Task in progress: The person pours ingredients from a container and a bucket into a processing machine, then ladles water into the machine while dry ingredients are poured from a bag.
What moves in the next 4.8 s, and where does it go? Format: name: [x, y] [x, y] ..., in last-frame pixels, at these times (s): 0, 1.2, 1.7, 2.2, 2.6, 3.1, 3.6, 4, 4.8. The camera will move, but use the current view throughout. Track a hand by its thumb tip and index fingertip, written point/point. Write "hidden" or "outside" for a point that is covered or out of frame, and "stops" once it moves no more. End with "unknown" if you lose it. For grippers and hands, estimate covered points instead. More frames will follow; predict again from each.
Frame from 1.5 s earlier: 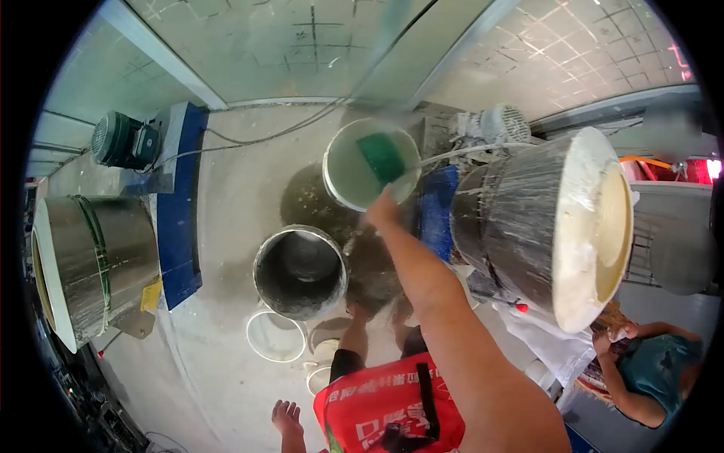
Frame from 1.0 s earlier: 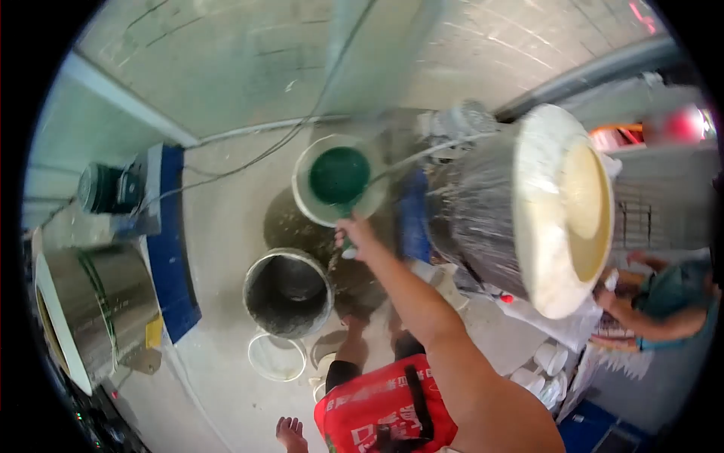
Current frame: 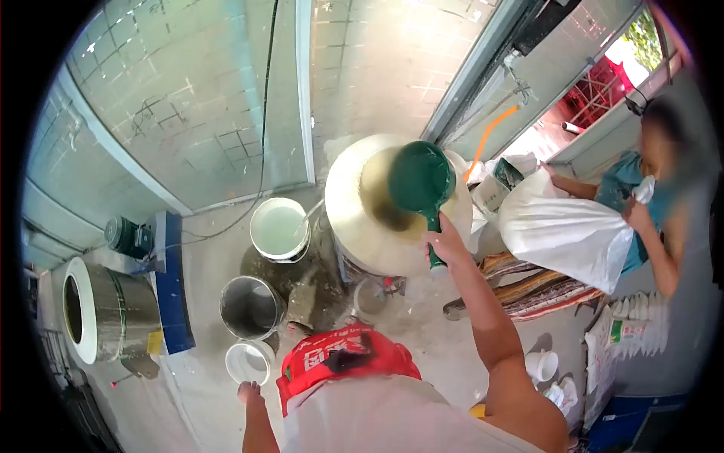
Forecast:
green plastic ladle: [423, 185] [266, 226] [281, 217] [279, 224] [274, 230] [262, 217] [375, 178] [430, 195] [437, 197]
left hand: [247, 383]/[247, 381] [237, 391]/[237, 390] [254, 410]/[254, 410] [270, 418]/[272, 420] [251, 400]/[253, 402] [231, 375]/[229, 374] [243, 377]/[243, 374] [253, 390]/[253, 387] [260, 388]/[258, 386]
right hand: [425, 235]/[429, 214] [264, 254]/[267, 253] [274, 248]/[283, 233] [276, 246]/[283, 233] [273, 244]/[275, 243] [267, 253]/[268, 241] [395, 238]/[390, 221] [439, 236]/[440, 226] [460, 249]/[455, 226]

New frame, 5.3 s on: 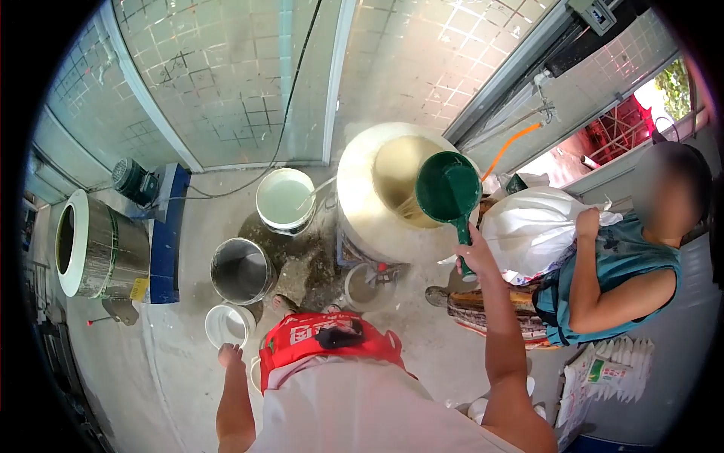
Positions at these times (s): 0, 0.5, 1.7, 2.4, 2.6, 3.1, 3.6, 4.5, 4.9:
green plastic ladle: [449, 194] [454, 181] [277, 209] [282, 201] stops
left hand: [229, 345]/[229, 342] [227, 348]/[227, 346] [191, 351]/[190, 350] [236, 376]/[233, 371] [267, 424]/[264, 421] [252, 442]/[248, 437] [207, 421]/[203, 416] [204, 403]/[202, 397] [204, 402]/[203, 396]
right hand: [458, 248]/[461, 223] [454, 248]/[468, 218] [262, 214]/[272, 212] [388, 352]/[387, 345] [420, 383]/[419, 377] [412, 381]/[410, 375] [369, 415]/[369, 409] [379, 424]/[379, 418] [381, 420]/[383, 416]

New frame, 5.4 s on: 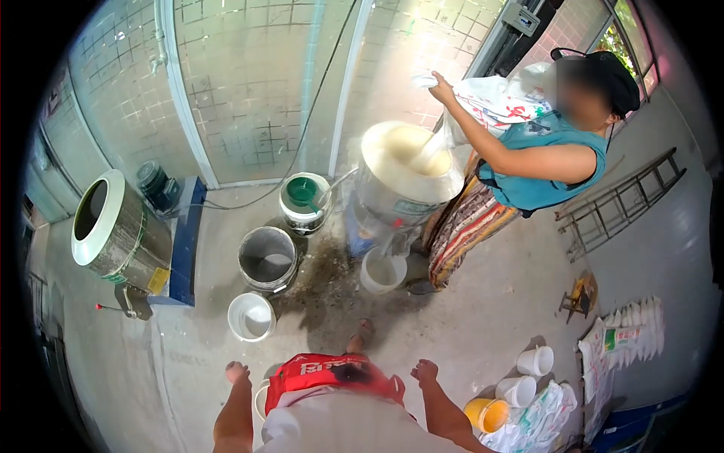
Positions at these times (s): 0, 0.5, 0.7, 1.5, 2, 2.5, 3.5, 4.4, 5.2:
left hand: [238, 364]/[235, 360] [235, 361]/[233, 357] [235, 358]/[233, 355] [237, 361]/[234, 357] [240, 364]/[236, 360] [240, 363]/[237, 359] [240, 360]/[237, 356] [240, 355]/[236, 351] [250, 300]/[245, 299]
right hand: [418, 365]/[418, 360] [416, 358]/[416, 353] [415, 357]/[415, 351] [415, 359]/[415, 354] [415, 364]/[415, 358] [414, 362]/[414, 358] [417, 358]/[416, 360] [418, 361]/[418, 357] [411, 308]/[410, 304]

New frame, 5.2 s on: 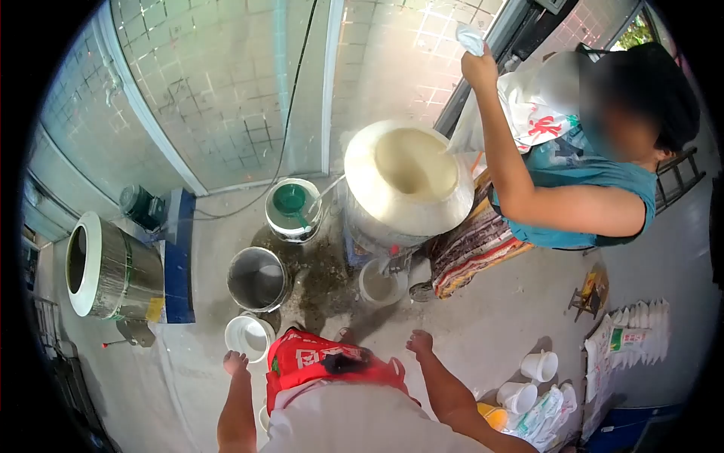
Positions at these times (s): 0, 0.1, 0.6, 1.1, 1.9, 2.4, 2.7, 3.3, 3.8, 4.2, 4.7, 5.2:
left hand: [236, 353]/[232, 349] [237, 353]/[234, 349] [227, 317]/[225, 314] [233, 341]/[230, 338] [239, 344]/[237, 340] [241, 346]/[238, 342] [237, 349]/[236, 347] [246, 344]/[244, 342] [241, 348]/[238, 343] [241, 347]/[238, 344] [231, 352]/[231, 349] [202, 292]/[200, 289]
right hand: [411, 335]/[410, 331] [411, 333]/[411, 330] [409, 326]/[409, 322] [413, 336]/[412, 330] [412, 333]/[411, 329] [396, 251]/[414, 232] [400, 229]/[420, 216] [396, 244]/[401, 227] [406, 333]/[407, 338] [402, 334]/[403, 340] [369, 301]/[373, 303] [362, 284]/[363, 289]

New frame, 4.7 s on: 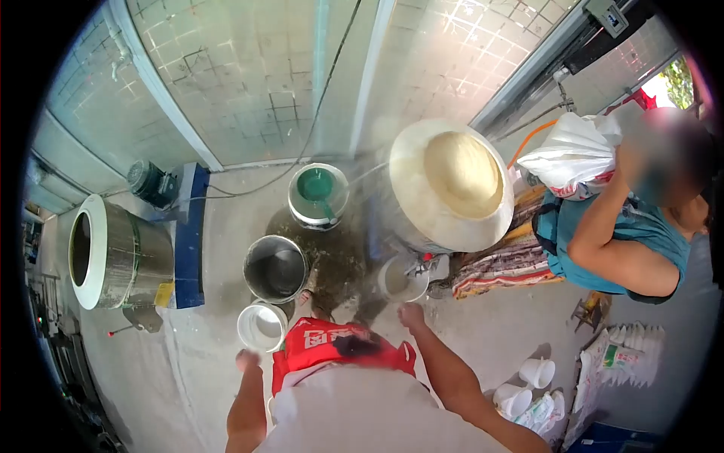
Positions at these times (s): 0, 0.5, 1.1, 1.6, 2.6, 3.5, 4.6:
left hand: [249, 351]/[249, 348] [220, 291]/[217, 287] [228, 302]/[229, 298] [224, 293]/[223, 289] [226, 299]/[226, 293] [247, 320]/[244, 316] [254, 319]/[252, 316]
right hand: [398, 310]/[402, 312] [391, 291]/[392, 296] [396, 289]/[396, 295] [397, 304]/[397, 310] [401, 310]/[400, 312] [417, 343]/[415, 344] [480, 256]/[471, 259]

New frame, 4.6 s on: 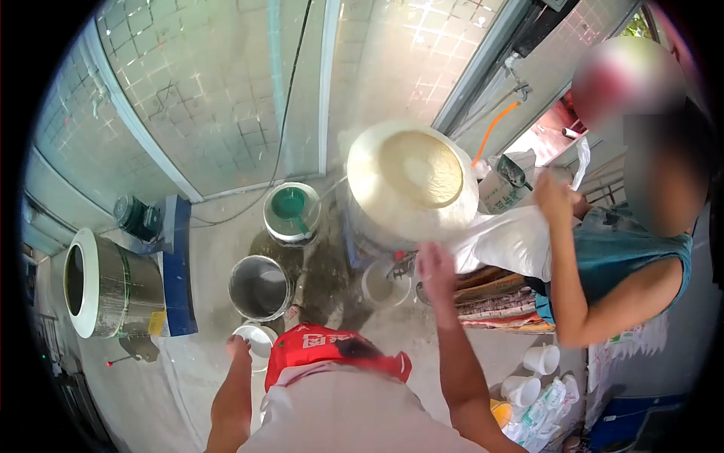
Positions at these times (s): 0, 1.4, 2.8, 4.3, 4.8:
left hand: [238, 336]/[236, 334] [241, 336]/[237, 333] [213, 324]/[213, 323] [249, 356]/[247, 359] [247, 361]/[246, 364]
right hand: [426, 248]/[419, 253] [409, 338]/[410, 342] [314, 242]/[314, 246] [291, 221]/[300, 211] [287, 222]/[289, 223]

